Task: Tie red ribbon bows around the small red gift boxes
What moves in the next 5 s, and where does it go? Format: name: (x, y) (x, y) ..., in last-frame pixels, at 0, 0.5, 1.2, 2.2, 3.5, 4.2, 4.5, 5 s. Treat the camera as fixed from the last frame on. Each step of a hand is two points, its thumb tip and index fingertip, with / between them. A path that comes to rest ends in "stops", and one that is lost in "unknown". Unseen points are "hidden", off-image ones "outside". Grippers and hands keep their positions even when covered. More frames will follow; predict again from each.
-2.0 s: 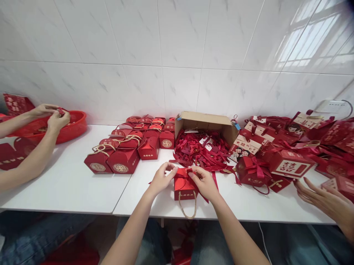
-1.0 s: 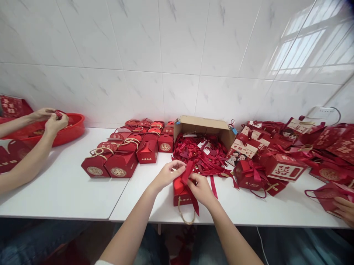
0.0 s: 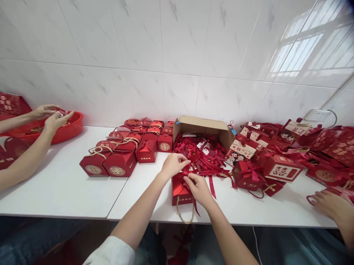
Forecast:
red gift box with gold rope handle: (182, 191) (182, 192) (183, 192) (179, 198) (175, 202) stops
red satin ribbon: (186, 173) (185, 175) (185, 177) (180, 184) (173, 195) (176, 193) stops
left hand: (191, 160)/(188, 164) (182, 178)/(182, 179) (182, 177)/(184, 177) (172, 186)/(177, 185) (172, 186)/(177, 186) (170, 192)/(173, 190) (172, 186)/(173, 189) (173, 183)/(173, 185)
right hand: (185, 177)/(190, 187) (186, 177)/(189, 174) (186, 180)/(183, 183) (188, 184)/(187, 177) (186, 198)/(171, 196) (187, 197)/(171, 198) (188, 194)/(173, 192) (187, 194)/(172, 194)

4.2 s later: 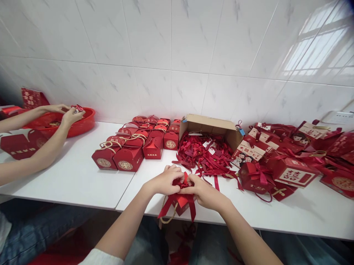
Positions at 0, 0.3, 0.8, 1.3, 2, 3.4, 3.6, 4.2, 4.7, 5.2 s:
red gift box with gold rope handle: (181, 198) (181, 198) (182, 198) (182, 197) (184, 196) (185, 196) (185, 195) (191, 191) (343, 141) (312, 150)
red satin ribbon: (182, 189) (180, 189) (182, 188) (185, 186) (187, 187) (188, 186) (189, 185) (190, 185) (345, 124) (314, 136)
left hand: (176, 187)/(179, 186) (178, 182)/(179, 184) (179, 179)/(179, 181) unknown
right hand: (192, 194)/(177, 193) (193, 190)/(179, 188) (193, 191)/(178, 190) (194, 186)/(192, 187) (196, 182)/(198, 183) (199, 179)/(204, 187) (207, 178)/(203, 183) (184, 202)/(200, 186) (304, 143)/outside (281, 164)/(349, 171)

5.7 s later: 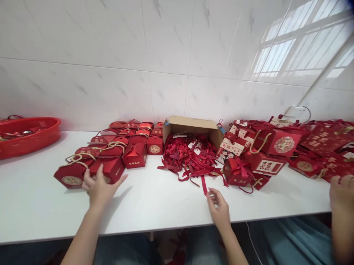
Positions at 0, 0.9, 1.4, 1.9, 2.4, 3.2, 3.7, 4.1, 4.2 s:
small red gift box with flap lid: (108, 170) (144, 194) (157, 194) (156, 198) (157, 198) stops
red satin ribbon: (204, 185) (204, 185) (207, 189) (238, 227) (178, 214) (172, 207) (165, 193) (166, 203) (169, 205)
left hand: (125, 175)/(100, 166) (141, 207)/(135, 190) (151, 209)/(144, 187) (145, 207)/(146, 185) (157, 193)/(160, 184) (158, 185)/(162, 183) (152, 192)/(153, 184) (142, 194)/(142, 190) (141, 194)/(140, 189)
right hand: (207, 195)/(208, 191) (198, 200)/(199, 190) (211, 208)/(209, 199) (221, 235)/(220, 223) (166, 188)/(173, 186) (164, 180)/(160, 174) (173, 168)/(171, 172) (167, 173)/(167, 180) (155, 180)/(157, 187)

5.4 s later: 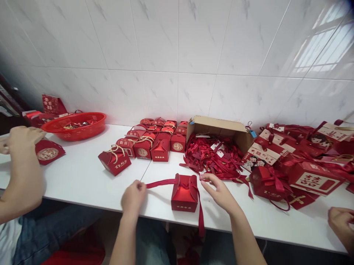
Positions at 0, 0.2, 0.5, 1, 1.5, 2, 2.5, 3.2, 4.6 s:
red satin ribbon: (177, 182) (177, 184) (186, 186) (185, 186) (185, 185) (184, 186) (185, 186) (185, 182) (188, 158)
left hand: (145, 185)/(145, 189) (139, 182)/(137, 182) (175, 182)/(172, 185) (172, 180)/(165, 189) (171, 176)/(164, 184) (170, 183)/(167, 188) (166, 202)/(171, 196) (150, 175)/(151, 174) (188, 164)/(188, 167)
right hand: (203, 182)/(201, 181) (206, 193)/(204, 194) (196, 192)/(196, 199) (207, 184)/(210, 192) (215, 186)/(212, 188) (208, 196)/(205, 196) (206, 199)/(201, 197) (224, 175)/(220, 173) (198, 155)/(191, 162)

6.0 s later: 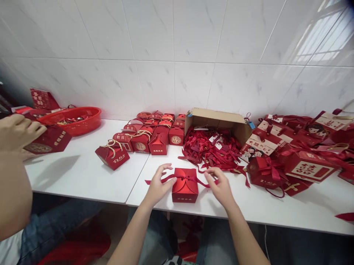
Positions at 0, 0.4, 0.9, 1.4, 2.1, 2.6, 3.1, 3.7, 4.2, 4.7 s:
left hand: (173, 177)/(171, 171) (180, 178)/(175, 172) (176, 174)/(168, 183) (182, 171)/(182, 170) (174, 173)/(173, 179) (190, 169)/(191, 170) (186, 178)/(183, 180) (181, 178)/(183, 180) (183, 176)/(184, 174) (183, 182)/(185, 182)
right hand: (207, 174)/(207, 174) (194, 178)/(199, 185) (205, 178)/(204, 185) (190, 175)/(187, 174) (191, 173)/(192, 174) (187, 180)/(182, 179) (188, 177)/(187, 179) (188, 179)/(185, 177) (189, 177)/(185, 180) (199, 178)/(192, 179)

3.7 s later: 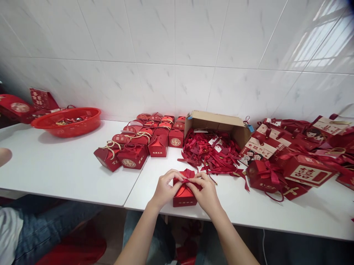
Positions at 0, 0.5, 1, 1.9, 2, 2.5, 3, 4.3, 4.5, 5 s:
left hand: (181, 181)/(183, 183) (183, 179)/(184, 177) (183, 185)/(185, 185) (185, 179)/(193, 178) (186, 178)/(190, 180) (184, 180)/(185, 178) (181, 183)/(181, 179) (182, 185)/(185, 185) (181, 186)/(185, 185) (180, 187)/(185, 188)
right hand: (188, 182)/(185, 180) (189, 180)/(185, 183) (199, 181)/(192, 181) (192, 189)/(188, 187) (193, 188)/(190, 187) (195, 180)/(190, 179) (189, 183)/(186, 183) (191, 190)/(186, 185) (190, 191)/(186, 185) (189, 197)/(186, 187)

